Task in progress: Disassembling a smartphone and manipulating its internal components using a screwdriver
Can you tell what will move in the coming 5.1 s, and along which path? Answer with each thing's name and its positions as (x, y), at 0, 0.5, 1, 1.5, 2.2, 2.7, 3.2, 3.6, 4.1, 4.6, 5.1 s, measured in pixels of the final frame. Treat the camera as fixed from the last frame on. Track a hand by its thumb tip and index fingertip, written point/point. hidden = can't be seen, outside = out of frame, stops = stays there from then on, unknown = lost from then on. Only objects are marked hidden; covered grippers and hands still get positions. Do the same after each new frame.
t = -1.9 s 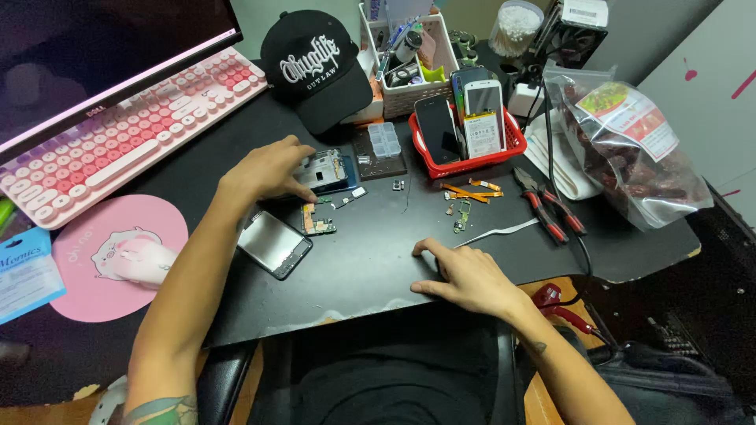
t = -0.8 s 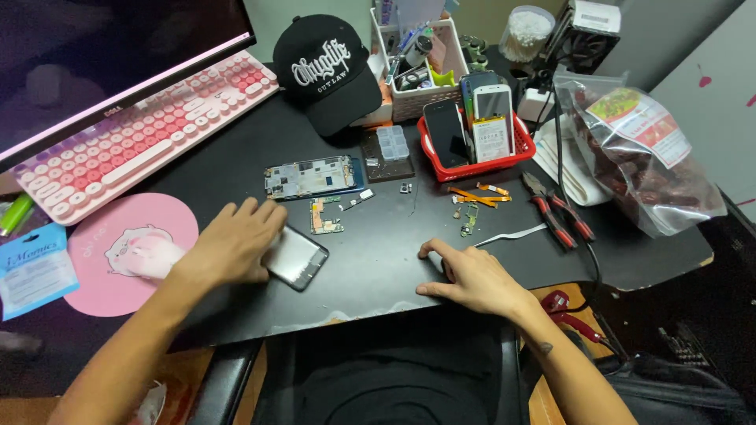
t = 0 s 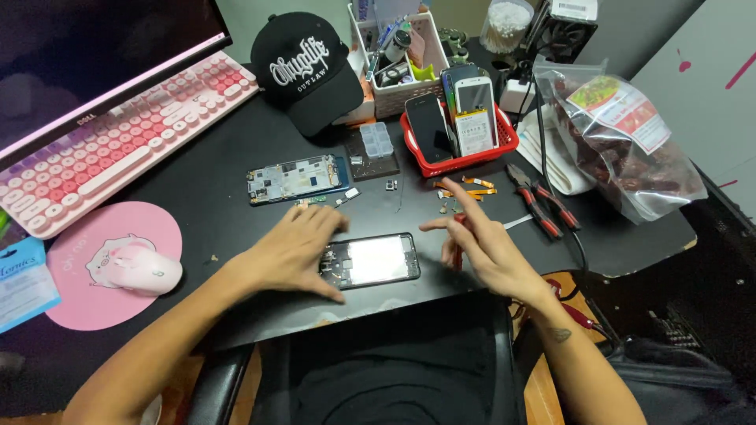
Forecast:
black smartphone frame with silver panel: (367, 261) (408, 287) (390, 266) (389, 262) (353, 254) stops
red precision screwdriver: (458, 241) (455, 233) (404, 258) (434, 237) (440, 230) (451, 241) (449, 240) (445, 231) stops
left hand: (345, 306)/(341, 234) (372, 299)/(386, 241) (385, 261)/(377, 234) (396, 280)/(383, 223) (393, 283)/(386, 217) (389, 278)/(389, 228) (389, 276)/(383, 226) (391, 277)/(378, 236) (391, 277)/(377, 237) (391, 277)/(374, 243) (392, 278)/(373, 243)
right hand: (450, 224)/(439, 180) (447, 201)/(432, 222) (406, 233)/(384, 258) (445, 205)/(418, 225) (454, 209)/(436, 217) (464, 205)/(445, 221) (451, 205)/(438, 226) (412, 231)/(434, 245) (407, 253)/(437, 248) stops

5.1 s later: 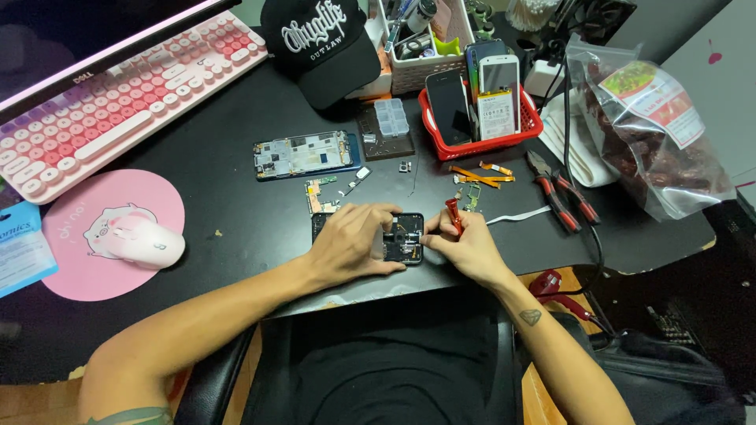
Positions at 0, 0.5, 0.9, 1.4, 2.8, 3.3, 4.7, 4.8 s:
red precision screwdriver: (456, 220) (455, 221) (455, 227) (454, 226) (443, 227) (429, 226) (440, 233) (437, 233)
left hand: (405, 266)/(388, 229) (405, 267)/(393, 238) (409, 265)/(402, 242) stops
right hand: (423, 240)/(454, 237) (419, 238)/(454, 238) (410, 238)/(451, 245) (416, 239)/(453, 245) (447, 217)/(438, 227) (416, 229)/(419, 222) (424, 231)/(416, 213) (418, 226)/(412, 207)

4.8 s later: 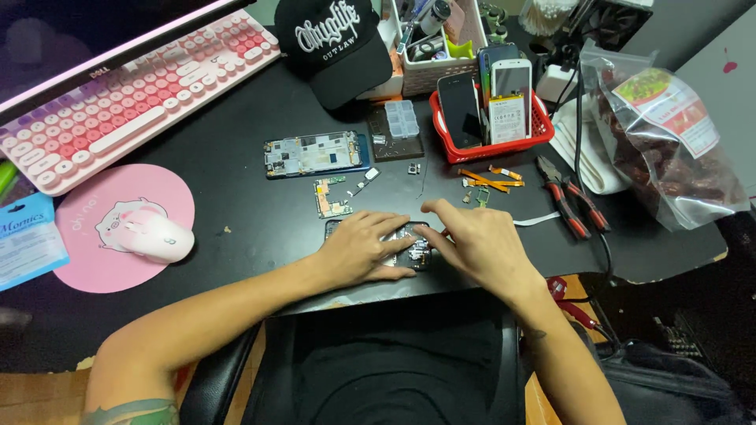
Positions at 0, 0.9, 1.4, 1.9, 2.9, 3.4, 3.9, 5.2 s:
left hand: (413, 274)/(411, 241) (413, 274)/(410, 243) (412, 273)/(412, 241) (412, 273)/(411, 239) (413, 271)/(415, 232) (413, 275)/(418, 248) (408, 251)/(410, 234) (413, 139)/(408, 135)
right hand: (428, 228)/(422, 208) (426, 235)/(429, 221) (430, 235)/(428, 220) (429, 236)/(441, 230) (441, 247)/(445, 237) (447, 235)/(449, 234) (439, 237)/(441, 235) (442, 234)/(443, 233)

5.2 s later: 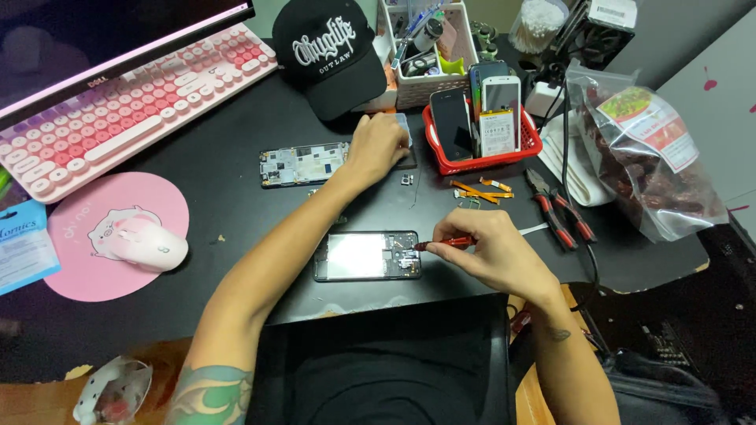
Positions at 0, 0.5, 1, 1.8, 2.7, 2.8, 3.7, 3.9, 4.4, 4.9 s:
red precision screwdriver: (446, 243) (447, 244) (448, 243) (434, 256) (437, 258) (436, 258) hidden hidden (409, 264) (411, 261)
left hand: (406, 151)/(402, 147) (413, 147)/(409, 147) (393, 249)/(391, 223) (402, 290)/(406, 244) stops
right hand: (434, 245)/(434, 244) (435, 246)/(435, 243) (440, 245)/(438, 243) (429, 262)/(429, 262) (428, 262)/(433, 263) (429, 262)/(433, 261) (413, 263)/(408, 260) (413, 258)/(415, 244) (410, 250)/(410, 239) (411, 261)/(390, 227)

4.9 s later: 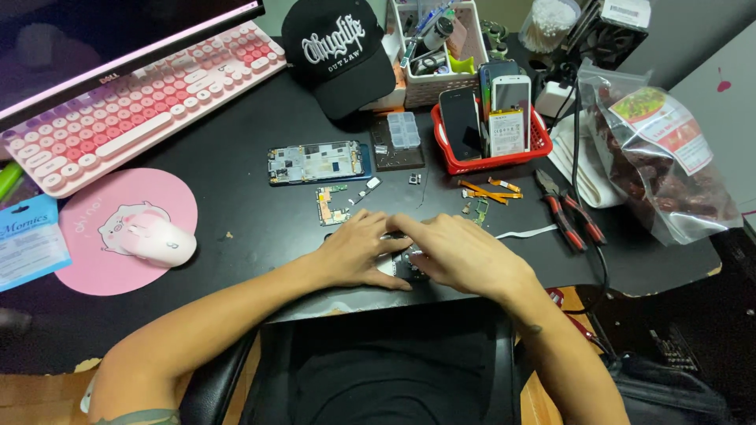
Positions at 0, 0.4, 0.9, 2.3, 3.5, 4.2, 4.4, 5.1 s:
red precision screwdriver: (420, 261) (422, 259) (421, 258) (435, 248) (431, 236) (459, 220) (456, 223) (456, 245)
left hand: (408, 288)/(411, 246) (409, 290)/(404, 253) (409, 292)/(401, 253) (410, 292)/(413, 244) (402, 242)/(394, 242) (414, 150)/(410, 150) (416, 146)/(409, 151) (406, 284)/(414, 217)
right hand: (419, 260)/(398, 225) (419, 264)/(399, 233) (416, 273)/(405, 240) (421, 253)/(421, 240) (430, 232)/(421, 215) (457, 218)/(450, 216) (452, 222)/(446, 219) (441, 266)/(439, 251)

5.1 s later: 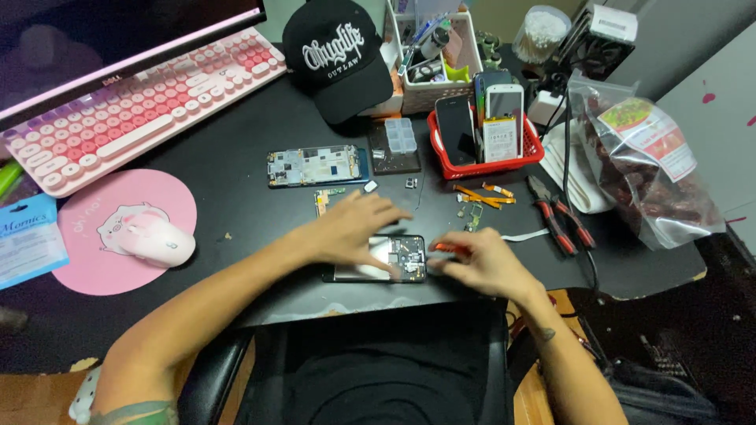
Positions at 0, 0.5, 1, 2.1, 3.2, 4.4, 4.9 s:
black smartphone frame with silver panel: (373, 259) (375, 252) (374, 253) (380, 237) (384, 239) (379, 250) (377, 262)
red precision screwdriver: (450, 247) (424, 266) (425, 270) (467, 217) (465, 220) (464, 223) (463, 226)
small silver phone component: hidden hidden hidden hidden hidden (401, 245) (371, 215)
left hand: (401, 284)/(409, 219) (395, 288)/(402, 221) (395, 286)/(396, 226) (399, 264)/(391, 225) (405, 260)/(401, 231) (405, 250)/(401, 237) (369, 225)/(370, 192)
right hand: (436, 267)/(434, 252) (423, 274)/(413, 256) (436, 275)/(424, 255) (422, 255)/(458, 242) (420, 251)/(459, 240) (417, 250)/(457, 247) (416, 260)/(460, 253)

